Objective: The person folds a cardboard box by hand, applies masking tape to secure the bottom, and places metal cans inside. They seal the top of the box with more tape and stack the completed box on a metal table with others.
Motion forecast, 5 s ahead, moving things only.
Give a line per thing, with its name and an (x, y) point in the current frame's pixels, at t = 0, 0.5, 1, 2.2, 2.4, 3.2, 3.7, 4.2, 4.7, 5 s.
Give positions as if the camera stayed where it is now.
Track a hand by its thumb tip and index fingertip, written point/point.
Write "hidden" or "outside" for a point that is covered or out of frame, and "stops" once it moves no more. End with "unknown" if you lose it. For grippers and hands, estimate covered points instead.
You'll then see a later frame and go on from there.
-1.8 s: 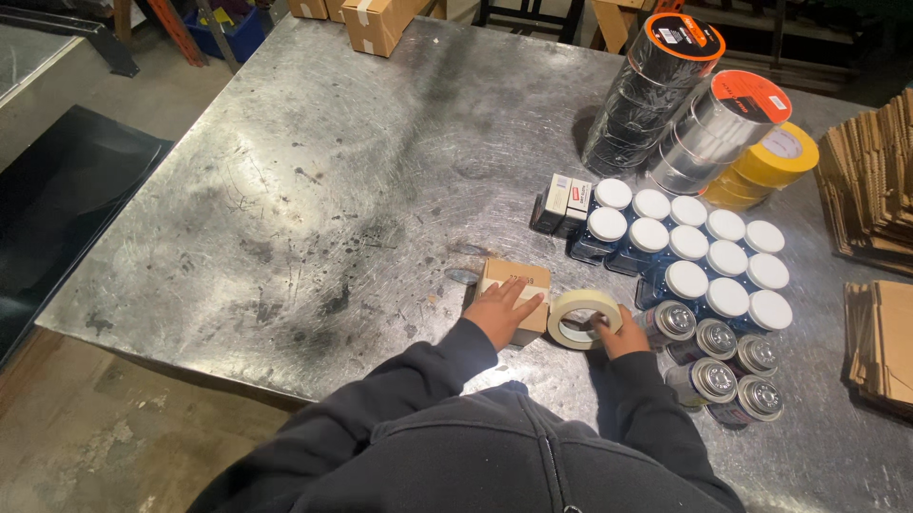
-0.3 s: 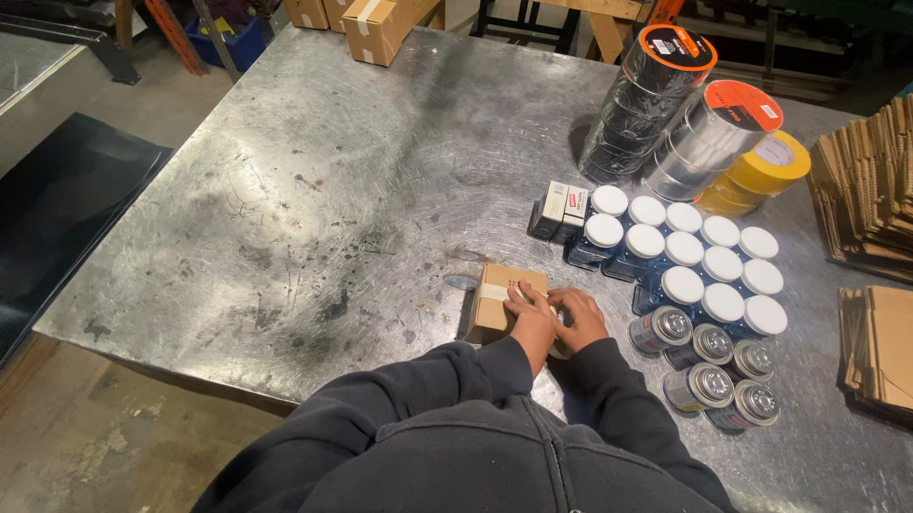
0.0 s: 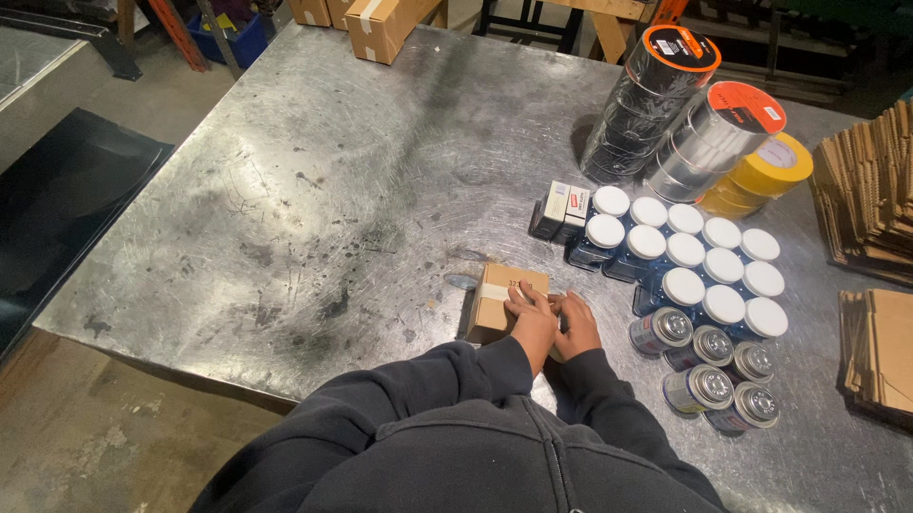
small taped cardboard box with printed number: (508, 302) (508, 300) (507, 299) (510, 298) (507, 300) (488, 315) (289, 403) outside outside outside
cream masking tape roll: (562, 316) hidden hidden (588, 327) stops
left hand: (530, 322)/(532, 299) (530, 327)/(532, 302) (538, 329)/(537, 299) (498, 311)/(485, 276) (495, 309)/(472, 280) (458, 355)/(446, 313) (237, 475)/(211, 433) outside outside outside
right hand: (545, 318)/(554, 316) (547, 314)/(545, 309) (547, 301)/(546, 303) (526, 313)/(526, 293) (530, 315)/(535, 291) (495, 378)/(527, 274) (305, 464)/(323, 346) outside/(18, 410) outside outside

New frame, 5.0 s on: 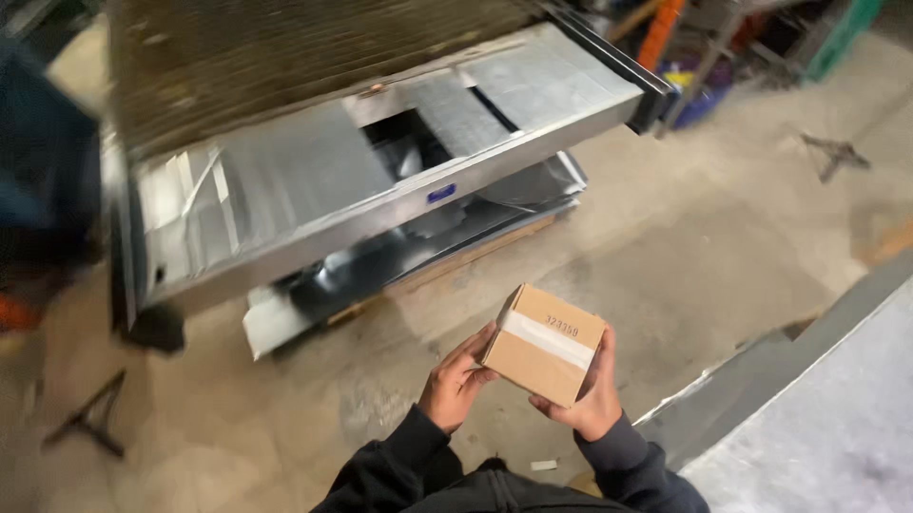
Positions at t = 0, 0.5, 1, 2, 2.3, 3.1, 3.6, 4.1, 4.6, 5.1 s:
small taped cardboard box with printed number: (544, 345) (615, 236) (775, 229) outside outside outside outside stops
left hand: (494, 370)/(491, 330) (562, 215)/(590, 187) (741, 183)/(770, 170) outside outside outside outside outside (744, 288)/(731, 302) (631, 356)/(614, 373)
right hand: (536, 398)/(589, 321) (585, 251)/(663, 231) (733, 234)/(837, 245) outside outside outside outside outside (715, 307)/(720, 317) (570, 360)/(568, 370)

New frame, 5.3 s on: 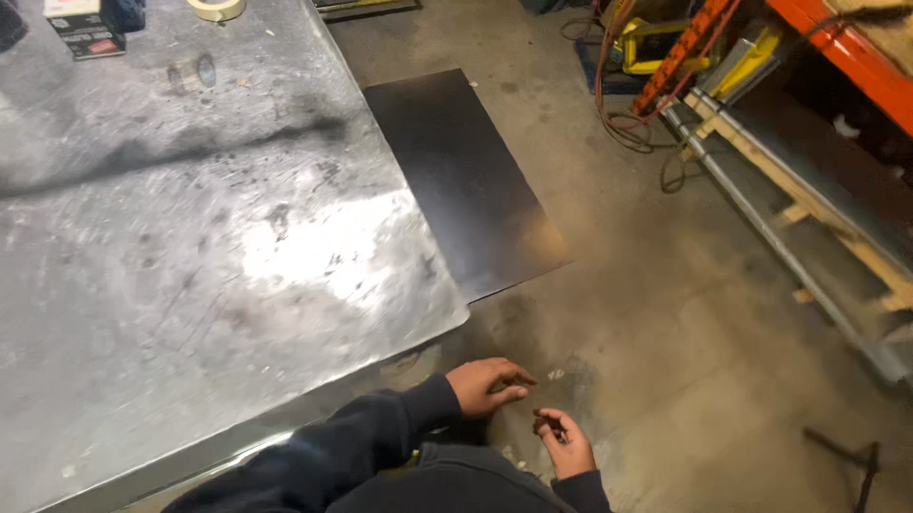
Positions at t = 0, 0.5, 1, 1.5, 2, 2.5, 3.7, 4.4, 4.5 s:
left hand: (525, 393)/(534, 383) (611, 247)/(612, 240) (572, 138)/(563, 138) (424, 47)/(421, 47) outside outside outside/(153, 5) (175, 22)/(162, 35) (170, 9)/(161, 18)
right hand: (542, 420)/(537, 411) (636, 269)/(630, 269) (595, 133)/(588, 135) (454, 54)/(448, 56) outside outside outside outside outside

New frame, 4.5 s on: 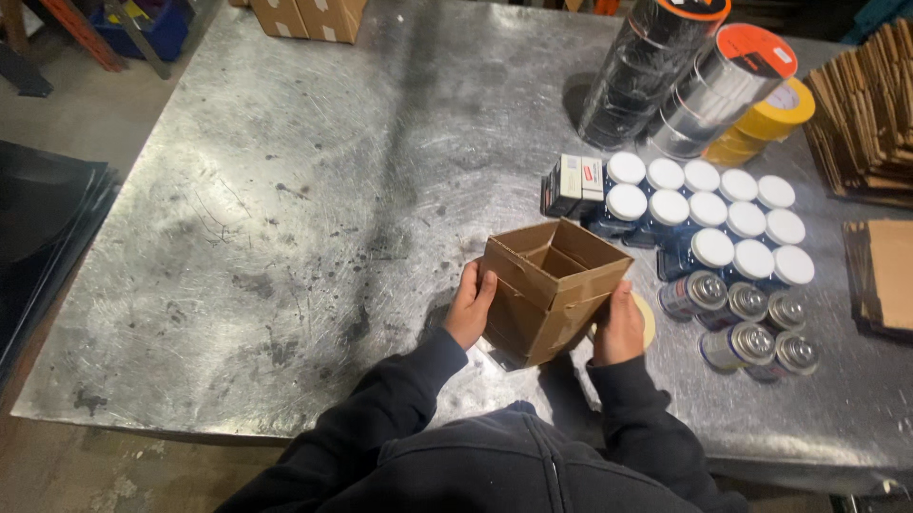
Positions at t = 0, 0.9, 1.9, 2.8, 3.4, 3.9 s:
cream masking tape roll: (633, 322) (633, 322) (633, 322) (633, 322) (633, 322) (610, 316)
plain folding cardboard box: (551, 292) (542, 301) (535, 300) (523, 311) stops
left hand: (492, 273)/(498, 265) (514, 286)/(505, 250) (513, 282)/(514, 242) (524, 305)/(491, 248) (518, 302)/(516, 295) (521, 302)/(512, 293)
right hand: (631, 287)/(603, 275) (600, 304)/(580, 284) (571, 329)/(583, 279) (535, 325)/(538, 293) (542, 318)/(570, 295) (629, 313)/(664, 318)

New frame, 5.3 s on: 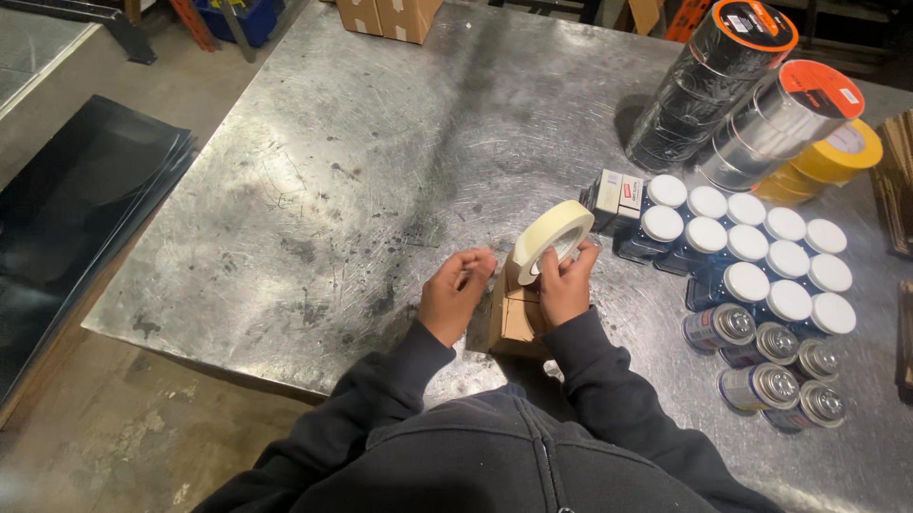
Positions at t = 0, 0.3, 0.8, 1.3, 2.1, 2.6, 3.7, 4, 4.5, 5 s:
cream masking tape roll: (553, 241) (533, 248) (551, 246) (547, 236) (549, 256) (555, 260) (549, 264) (544, 265) (564, 270) (619, 304)
plain folding cardboard box: (519, 313) (519, 313) (519, 313) (519, 313) (519, 313) (519, 313) (524, 328) (514, 335) (526, 327) (535, 320)
left hand: (495, 262)/(487, 258) (522, 277)/(500, 250) (519, 272)/(504, 239) (496, 271)/(500, 274) (490, 285)/(483, 286) (500, 302)/(490, 281) (504, 295)/(499, 285) (526, 323)/(492, 237) (533, 320)/(504, 246) (531, 317)/(509, 248)
right hand: (552, 249)/(570, 243) (558, 248)/(578, 235) (549, 247)/(546, 242) (536, 252)/(539, 251) (556, 255)/(559, 251) (572, 248)/(574, 250) (563, 249)/(566, 251) (559, 249)/(562, 253) (585, 263)/(591, 259) (640, 280)/(642, 290)

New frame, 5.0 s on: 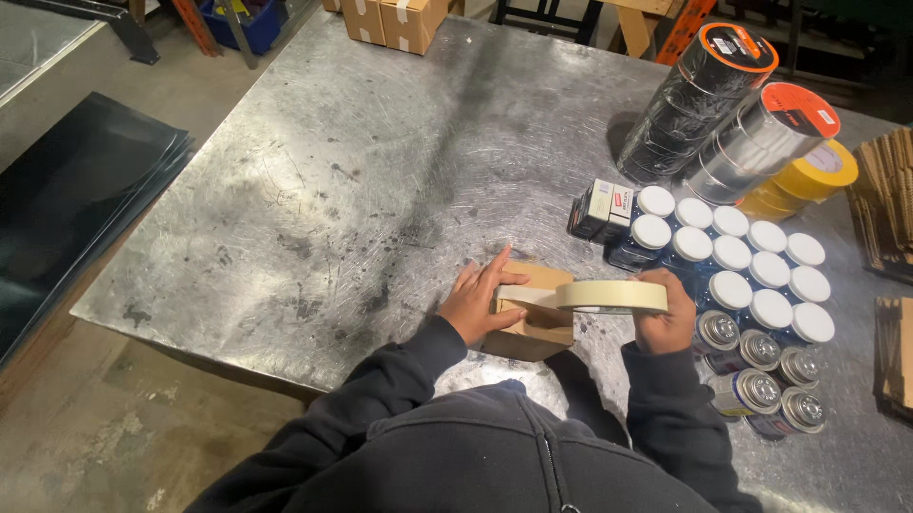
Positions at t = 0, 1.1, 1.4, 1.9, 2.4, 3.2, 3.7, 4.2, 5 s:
cream masking tape roll: (612, 298) (604, 279) (605, 275) (608, 282) (628, 295) (609, 309) (596, 314) (595, 322) (595, 328)
left hand: (526, 312)/(506, 245) (519, 317)/(490, 300) (521, 313)/(491, 296) (525, 315)/(523, 274) (525, 316)/(542, 290) (525, 314)/(531, 291) (579, 338)/(571, 298) (589, 352)/(575, 305) (571, 349)/(568, 305)
right hand: (632, 278)/(633, 287) (628, 251)/(627, 266) (626, 250)/(626, 261) (629, 275)/(630, 268) (651, 287)/(655, 283) (619, 300)/(624, 297) (601, 310)/(628, 284) (579, 310)/(572, 302) (572, 307)/(571, 301)

